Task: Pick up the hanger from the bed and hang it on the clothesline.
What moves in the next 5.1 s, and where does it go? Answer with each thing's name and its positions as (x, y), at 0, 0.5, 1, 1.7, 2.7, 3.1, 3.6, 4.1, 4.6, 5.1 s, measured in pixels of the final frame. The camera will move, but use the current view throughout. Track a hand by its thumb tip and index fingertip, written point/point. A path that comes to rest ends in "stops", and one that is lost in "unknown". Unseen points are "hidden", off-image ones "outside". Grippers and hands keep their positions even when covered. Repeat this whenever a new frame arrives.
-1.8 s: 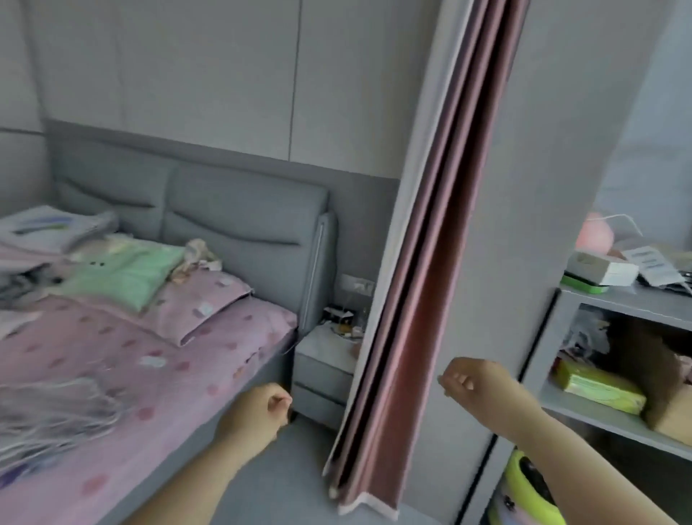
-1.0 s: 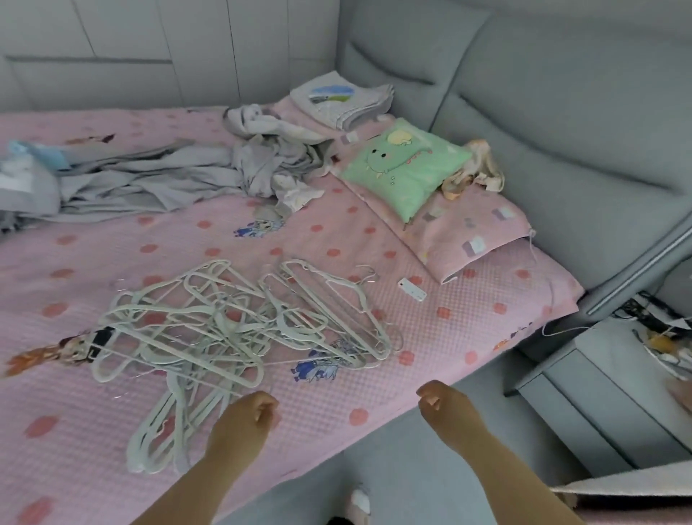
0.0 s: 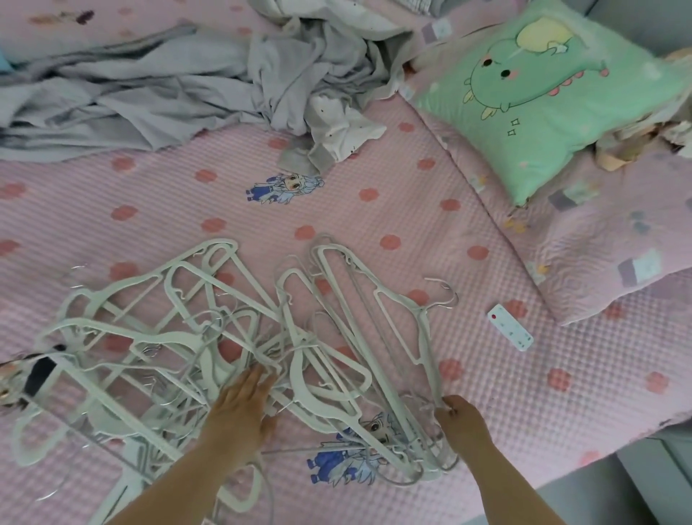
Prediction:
gray metal wire hanger: hidden (376, 349) (344, 357) (251, 360) hidden hidden hidden hidden hidden hidden
white plastic hanger with metal hook: (387, 341) (404, 339) (363, 349) (372, 364) hidden hidden hidden hidden hidden hidden
left hand: (280, 403)/(273, 355) (262, 415)/(265, 378) (400, 350)/(375, 392) (257, 331)/(269, 363) unknown
right hand: (436, 407)/(434, 399) (469, 381)/(460, 397) (401, 407)/(386, 385) (424, 460)/(431, 422) unknown

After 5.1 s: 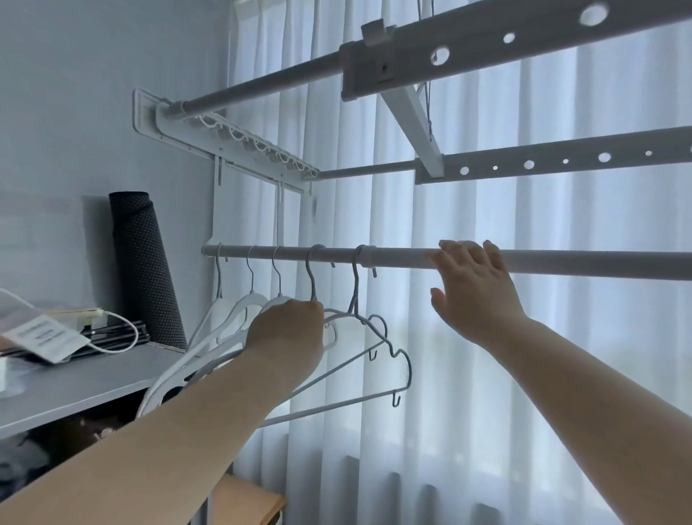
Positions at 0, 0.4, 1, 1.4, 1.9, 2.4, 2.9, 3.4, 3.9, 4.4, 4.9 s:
gray metal wire hanger: (333, 366) (342, 369) (353, 373) stops
left hand: (307, 315)/(313, 312) (330, 311)/(321, 301) outside unknown
right hand: (430, 278)/(424, 240) (421, 284)/(415, 248) outside unknown

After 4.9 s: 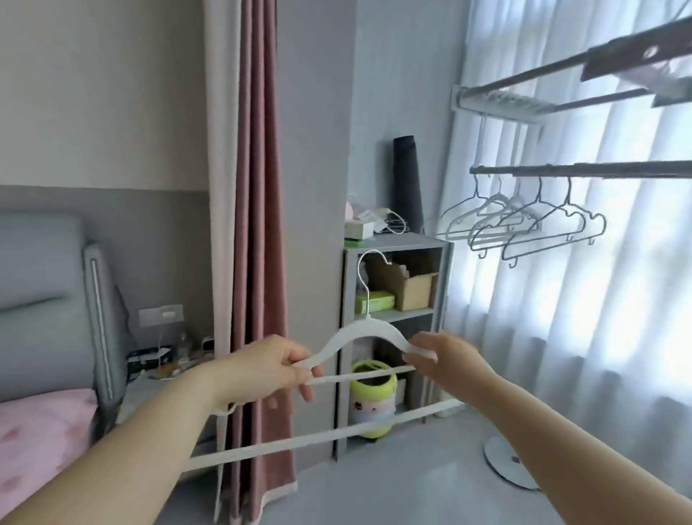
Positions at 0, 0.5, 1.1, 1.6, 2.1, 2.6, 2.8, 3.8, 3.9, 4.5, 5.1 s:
white plastic hanger with metal hook: (355, 384) (537, 321) (555, 232) (576, 212) (580, 226) (593, 230) (591, 237) stops
left hand: (312, 368)/(325, 379) (521, 290)/(514, 305) (548, 214)/(545, 225) (568, 191)/(561, 202) (572, 204)/(570, 215) (595, 204)/(582, 211) (588, 200)/(580, 201) (206, 462)/(225, 457) outside outside unknown
right hand: (401, 348)/(395, 345) (588, 309)/(585, 315) (631, 232)/(630, 208) (679, 168)/(681, 152) (682, 192)/(685, 175) (677, 180)/(678, 154) (651, 188)/(649, 165) (335, 345)/(332, 348) (286, 383)/(281, 386) outside outside

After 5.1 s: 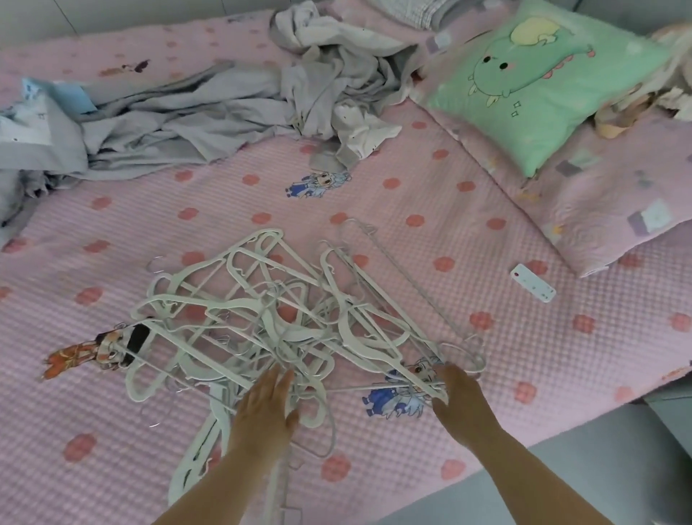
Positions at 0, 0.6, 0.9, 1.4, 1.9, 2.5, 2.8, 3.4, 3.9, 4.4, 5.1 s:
gray metal wire hanger: (405, 294) (402, 306) (413, 313) (597, 311) hidden hidden hidden hidden hidden hidden hidden
left hand: (302, 394)/(288, 349) (293, 383)/(293, 344) (272, 383)/(279, 372) (613, 366)/(594, 354) unknown
right hand: (432, 396)/(427, 364) (419, 365)/(415, 380) (438, 353)/(434, 371) (666, 495)/(635, 488) unknown

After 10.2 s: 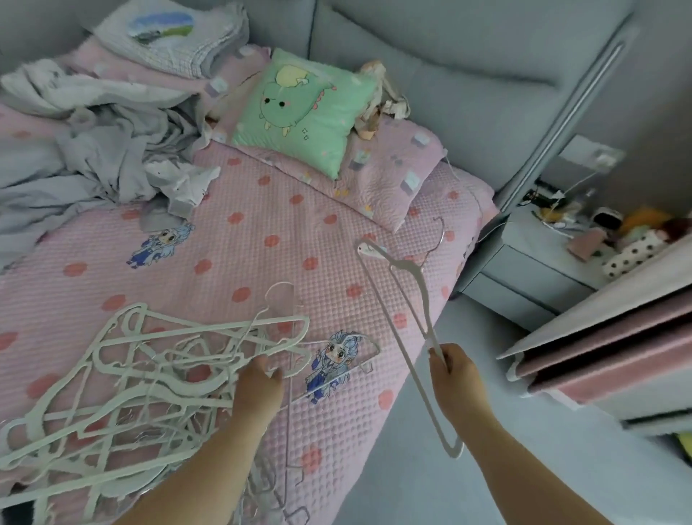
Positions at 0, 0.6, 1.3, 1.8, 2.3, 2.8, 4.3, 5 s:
white plastic hanger with metal hook: (411, 330) outside hidden hidden hidden hidden hidden hidden
left hand: (281, 366)/(271, 359) outside unknown
right hand: (436, 353)/(428, 357) outside unknown

